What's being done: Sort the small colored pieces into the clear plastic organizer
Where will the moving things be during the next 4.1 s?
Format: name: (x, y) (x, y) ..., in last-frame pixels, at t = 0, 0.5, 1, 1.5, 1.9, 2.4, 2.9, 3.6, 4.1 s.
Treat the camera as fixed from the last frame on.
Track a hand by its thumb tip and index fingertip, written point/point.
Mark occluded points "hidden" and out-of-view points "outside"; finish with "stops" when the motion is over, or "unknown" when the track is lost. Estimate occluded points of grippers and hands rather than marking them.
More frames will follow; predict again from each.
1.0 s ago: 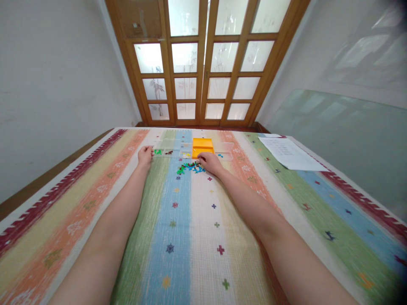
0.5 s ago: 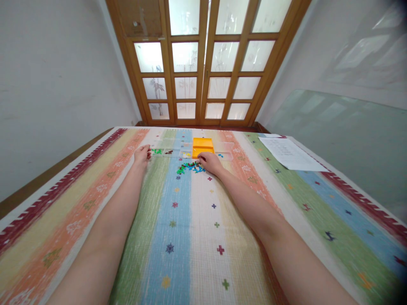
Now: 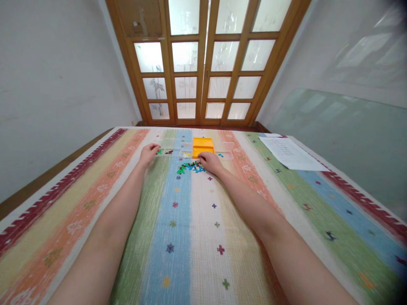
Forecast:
small green piece: hidden (177, 170) (178, 165) (176, 160) (166, 151) hidden hidden hidden hidden
left hand: (161, 148)/(161, 148) (177, 175)/(177, 171) (178, 169)/(178, 169) (178, 164)/(178, 163) (169, 151)/(168, 151) (154, 148)/(152, 145) (157, 148)/(157, 146) (178, 166)/(180, 165) (179, 166)/(180, 166)

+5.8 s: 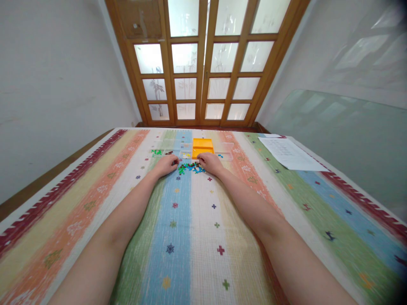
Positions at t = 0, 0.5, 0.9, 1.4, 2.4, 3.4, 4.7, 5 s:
small green piece: (177, 163) (176, 159) (163, 152) hidden hidden hidden hidden hidden
small blue piece: hidden hidden hidden hidden hidden (198, 156) (218, 150) (218, 149)
left hand: (176, 166)/(178, 166) (176, 162)/(177, 162) (164, 153)/(165, 152) (155, 151)/(156, 148) (172, 158)/(175, 157) (184, 168)/(185, 168) (185, 167)/(186, 168) (182, 163)/(183, 163)
right hand: (200, 160)/(198, 160) (200, 159)/(198, 160) (199, 160)/(197, 160) (200, 160)/(198, 160) (187, 171)/(186, 170) (199, 157)/(198, 158) (220, 150)/(219, 151) (220, 150)/(218, 150)

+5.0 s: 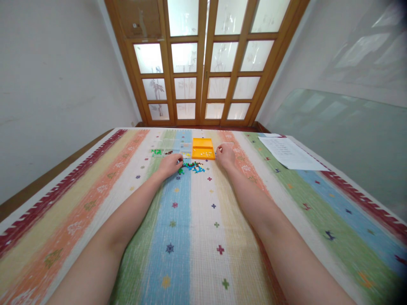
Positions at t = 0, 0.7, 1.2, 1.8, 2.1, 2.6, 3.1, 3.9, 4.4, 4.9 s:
small green piece: (182, 161) (162, 150) hidden hidden hidden hidden hidden hidden hidden hidden
small green piece: hidden hidden hidden hidden hidden hidden (181, 166) (179, 165) (175, 159) (157, 150)
left hand: (182, 163)/(183, 163) (164, 152)/(165, 151) (155, 151)/(154, 149) (168, 155)/(170, 154) (178, 165)/(179, 166) (179, 170)/(181, 170) (178, 170)/(180, 170) (178, 169)/(179, 170) (175, 162)/(176, 161) (158, 151)/(160, 149)
right hand: (220, 150)/(218, 150) (217, 150)/(216, 151) (215, 151)/(214, 152) (213, 151)/(212, 152) (213, 151)/(212, 151) (211, 152)/(209, 152) (193, 165)/(191, 165) (185, 174)/(182, 174) stops

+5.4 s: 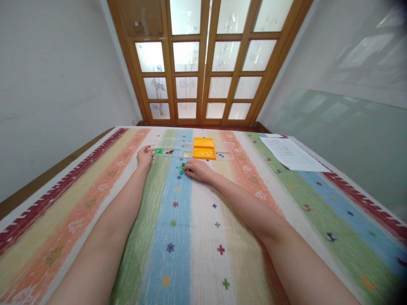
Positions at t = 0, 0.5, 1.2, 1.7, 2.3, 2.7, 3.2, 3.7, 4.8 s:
small blue piece: (185, 171) (202, 154) (222, 150) (221, 150) hidden hidden hidden hidden hidden
small green piece: hidden hidden hidden (181, 164) (179, 160) (171, 153) (154, 149) hidden hidden
left hand: (153, 150)/(151, 146) (160, 151)/(162, 149) (176, 163)/(178, 162) (180, 164)/(184, 164) (178, 162)/(180, 161) (171, 155)/(172, 153) (154, 150)/(154, 148) (152, 150)/(152, 148) (176, 169)/(177, 169)
right hand: (186, 172)/(185, 173) (202, 155)/(201, 156) (223, 150)/(222, 151) (223, 149)/(222, 150) (221, 150)/(219, 150) (220, 150)/(218, 150) (219, 150)/(217, 151) (218, 150)/(217, 151) (202, 155)/(200, 156)

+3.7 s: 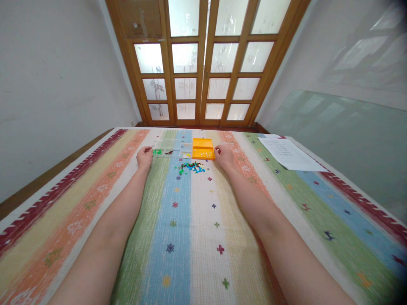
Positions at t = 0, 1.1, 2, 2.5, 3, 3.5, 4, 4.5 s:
small green piece: hidden hidden hidden (181, 172) (182, 168) (173, 156) (165, 151) hidden
left hand: (152, 151)/(152, 149) (176, 169)/(177, 170) (176, 170)/(175, 170) (180, 175)/(177, 174) (180, 172)/(181, 172) (174, 158)/(174, 157) (167, 152)/(167, 149) (173, 160)/(174, 160)
right hand: (217, 150)/(216, 151) (201, 156)/(199, 157) (187, 170)/(184, 170) (194, 162)/(191, 162) stops

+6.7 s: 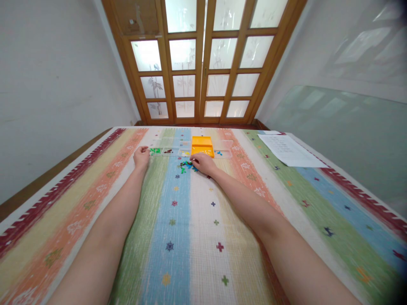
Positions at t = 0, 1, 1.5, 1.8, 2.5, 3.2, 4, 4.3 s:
pile of small mixed colored pieces: (188, 167) (192, 165) (192, 165) (194, 165) (195, 167) stops
right hand: (193, 161)/(190, 161) (198, 160)/(198, 162) (195, 170)/(197, 161) (196, 169)/(197, 163) (199, 168)/(199, 164) (204, 165)/(200, 165) (203, 164)/(202, 165) (205, 162)/(203, 164)

